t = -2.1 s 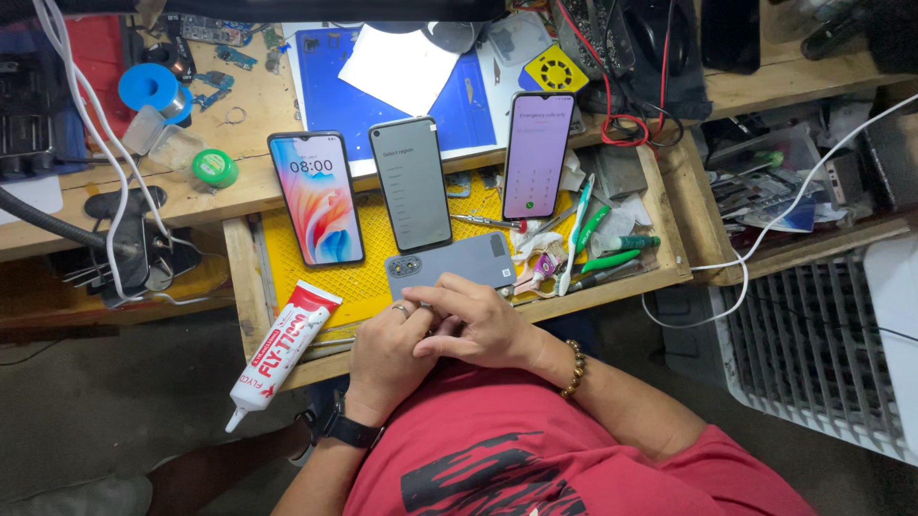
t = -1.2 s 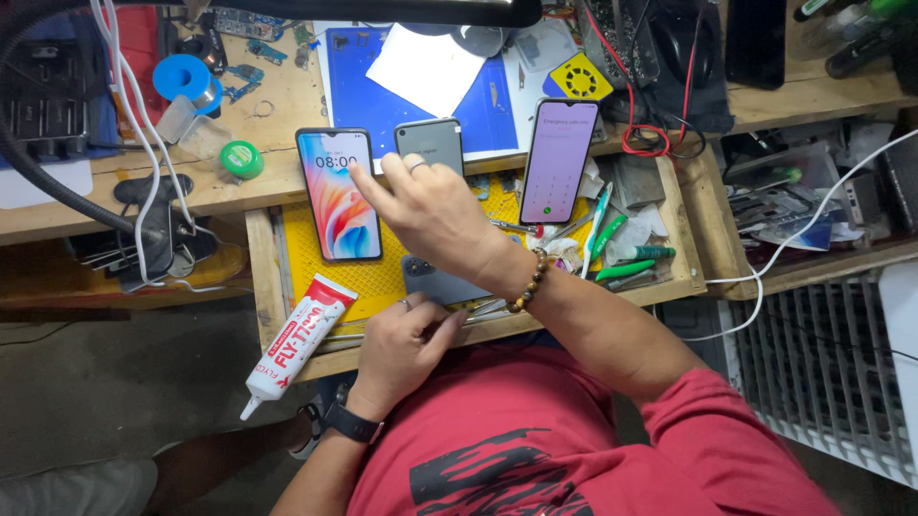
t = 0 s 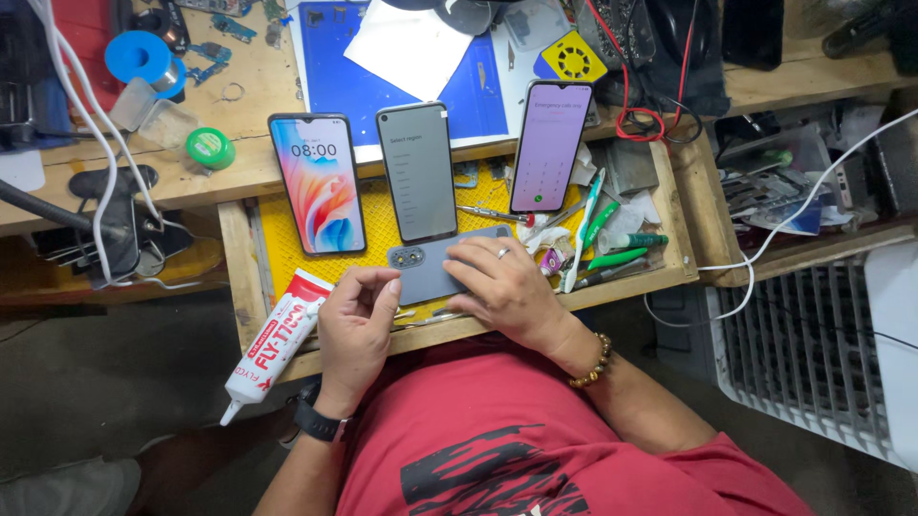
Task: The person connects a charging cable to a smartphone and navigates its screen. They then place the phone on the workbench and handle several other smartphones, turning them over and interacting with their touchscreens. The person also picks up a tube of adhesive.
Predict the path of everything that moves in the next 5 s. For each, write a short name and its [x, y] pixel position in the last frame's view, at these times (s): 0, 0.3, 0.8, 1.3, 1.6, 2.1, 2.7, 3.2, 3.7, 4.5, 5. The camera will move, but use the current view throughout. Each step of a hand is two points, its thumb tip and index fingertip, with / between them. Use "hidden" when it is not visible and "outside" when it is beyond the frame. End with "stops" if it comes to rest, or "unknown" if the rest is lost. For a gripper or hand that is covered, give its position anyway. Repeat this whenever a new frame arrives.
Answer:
right hand: [453, 303]/[449, 265] [451, 295]/[448, 278] [438, 284]/[430, 262] [472, 275]/[468, 245] [501, 257]/[521, 198] [498, 259]/[529, 192] [511, 256]/[549, 190] [502, 254]/[541, 185] [519, 251]/[562, 185] [513, 262]/[558, 198] [513, 259]/[555, 189]

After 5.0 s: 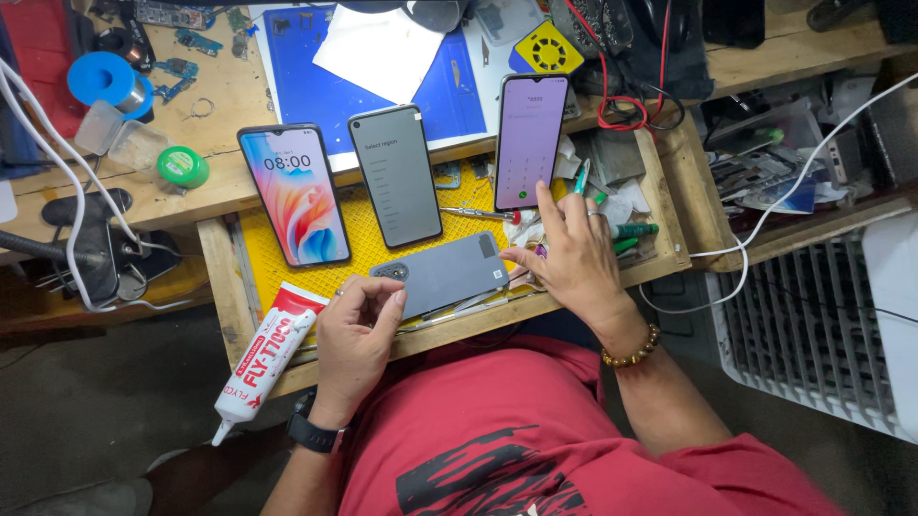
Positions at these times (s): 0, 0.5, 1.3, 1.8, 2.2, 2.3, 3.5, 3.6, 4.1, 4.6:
left hand: [401, 294]/[398, 291] [401, 294]/[398, 291] [401, 294]/[398, 290] [404, 294]/[400, 289] [413, 297]/[408, 293] [414, 299]/[408, 295] [430, 304]/[425, 300] stops
right hand: [504, 256]/[543, 183] [491, 281]/[527, 204] [445, 317]/[455, 246] [439, 310]/[436, 284] [422, 326]/[427, 307] [421, 327]/[429, 310] [522, 208]/[564, 146] [521, 207]/[562, 144] [514, 210]/[553, 146] [510, 220]/[560, 153]

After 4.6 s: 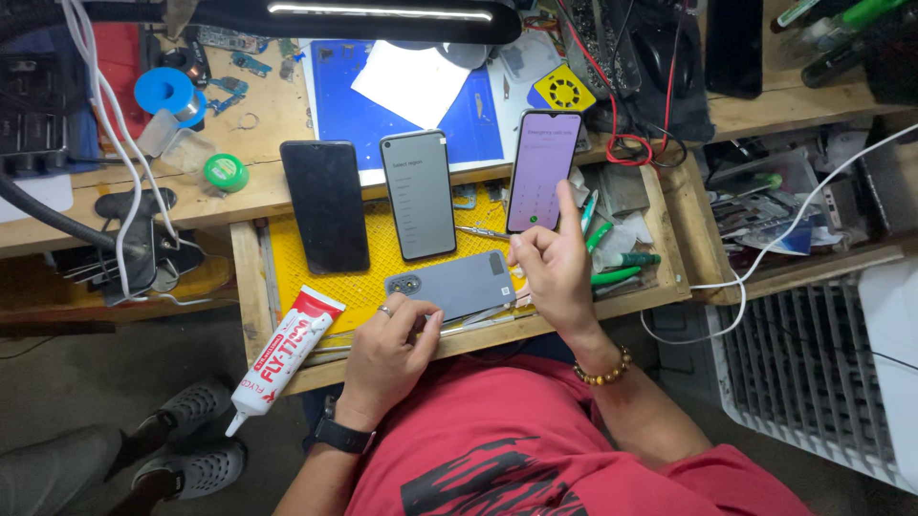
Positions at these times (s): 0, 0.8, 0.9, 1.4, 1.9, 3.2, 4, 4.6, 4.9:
left hand: [438, 317]/[433, 316] [355, 250]/[283, 196] [356, 252]/[284, 198] [360, 263]/[285, 208] [370, 273]/[288, 218] [335, 271]/[312, 224] [362, 336]/[367, 337] [360, 303]/[354, 290] [361, 299]/[355, 283]
right hand: [519, 242]/[569, 182] [363, 274]/[372, 203] [361, 277]/[371, 204] [395, 294]/[416, 209] [419, 316]/[405, 257] [391, 326]/[367, 278] [373, 319]/[332, 266] [413, 308]/[382, 260] [425, 302]/[418, 253]

